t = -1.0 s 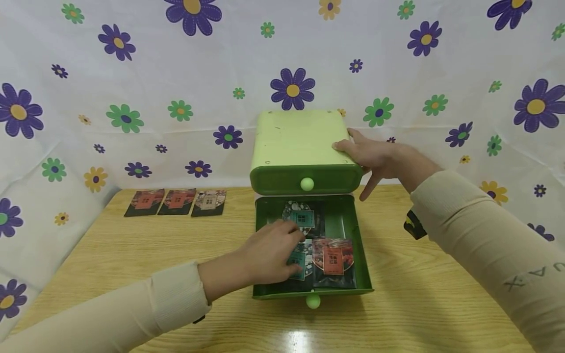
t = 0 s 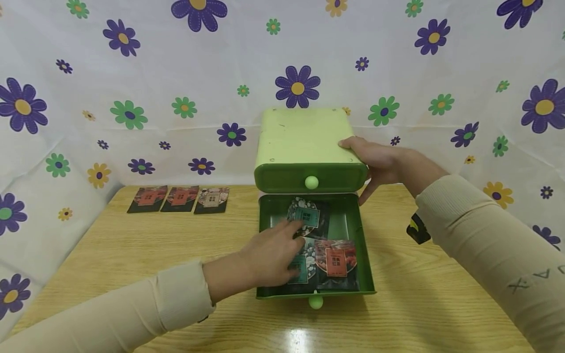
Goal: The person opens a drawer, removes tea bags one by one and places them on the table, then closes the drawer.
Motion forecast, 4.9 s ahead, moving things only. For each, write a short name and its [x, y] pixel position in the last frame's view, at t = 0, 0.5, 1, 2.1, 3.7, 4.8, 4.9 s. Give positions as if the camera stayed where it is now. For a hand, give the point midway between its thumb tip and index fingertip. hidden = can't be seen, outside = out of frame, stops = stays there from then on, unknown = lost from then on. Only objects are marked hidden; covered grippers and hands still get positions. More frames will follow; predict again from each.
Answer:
teal tea bag packet: [308, 216] [310, 222] [310, 230] [263, 238] [142, 256] [148, 256] [147, 251]
left hand: [290, 254] [289, 253] [293, 247] [259, 213] [153, 230] [165, 265] [164, 260]

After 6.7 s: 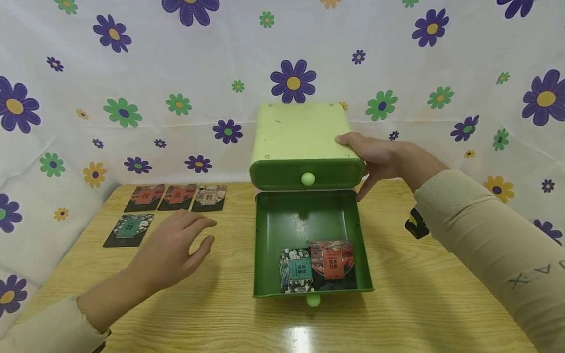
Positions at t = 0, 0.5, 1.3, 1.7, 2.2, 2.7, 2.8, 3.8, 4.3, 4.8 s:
teal tea bag packet: [297, 270] [297, 270] [299, 270] [299, 273] [304, 261] [297, 248] [284, 247] [172, 248] [155, 259] [162, 265]
left hand: [211, 229] [272, 246] [283, 251] [282, 253] [287, 249] [273, 224] [264, 217] [188, 218] [182, 237] [188, 238]

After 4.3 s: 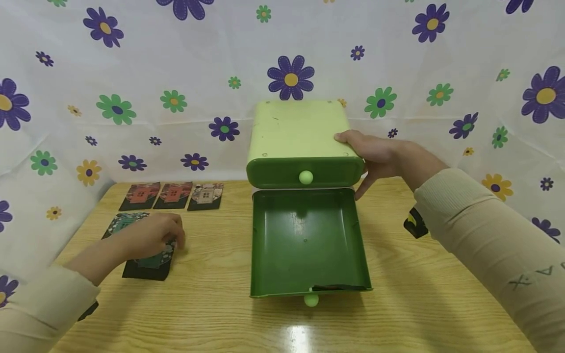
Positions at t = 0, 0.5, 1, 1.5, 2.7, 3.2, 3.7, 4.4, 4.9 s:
teal tea bag packet: [150, 260] [157, 265] [159, 260] [160, 257] [164, 223] stops
left hand: [178, 237] [184, 238] [162, 267] [169, 273] [182, 230] unknown

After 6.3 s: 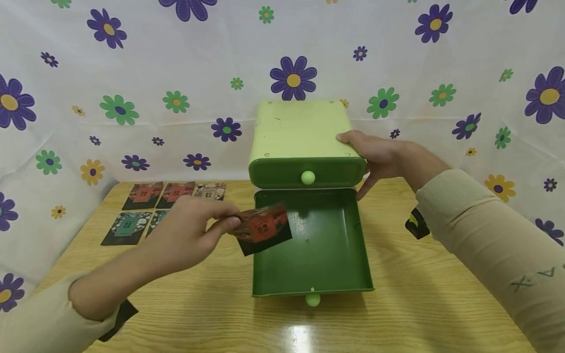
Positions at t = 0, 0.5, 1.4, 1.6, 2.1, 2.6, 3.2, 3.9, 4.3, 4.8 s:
red tea bag packet: [263, 229] [210, 208] [199, 233] [201, 234] [204, 239] [208, 238] [204, 229] [205, 224] stops
left hand: [236, 220] [186, 195] [188, 213] [192, 213] [189, 217] [208, 246] [217, 243] unknown

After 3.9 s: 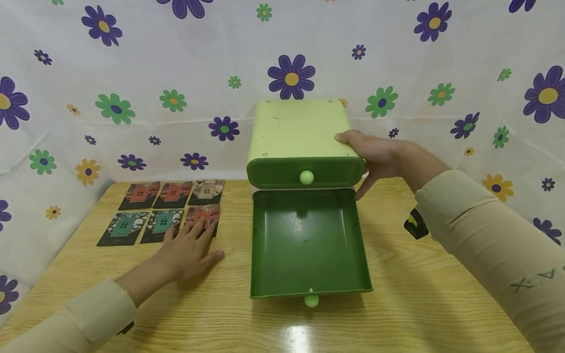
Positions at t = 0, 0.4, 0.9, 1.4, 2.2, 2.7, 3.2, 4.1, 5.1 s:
green plastic drawer with round knob: [309, 243] [309, 243] [309, 243] [309, 243] [311, 244] [311, 240] [306, 227] [306, 209] [304, 198]

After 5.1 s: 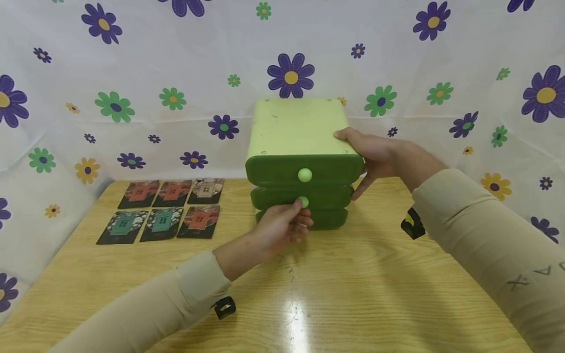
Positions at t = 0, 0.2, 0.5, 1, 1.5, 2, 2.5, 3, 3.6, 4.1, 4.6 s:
green plastic drawer with round knob: [309, 220] [309, 220] [309, 220] [302, 218] [303, 218] [303, 223] [304, 230] [306, 239] [307, 246] [308, 252] [308, 258]
left hand: [295, 207] [289, 213] [287, 223] [298, 223] [298, 224] [299, 230] [299, 242] [302, 257] [304, 270] [305, 283] [306, 299]

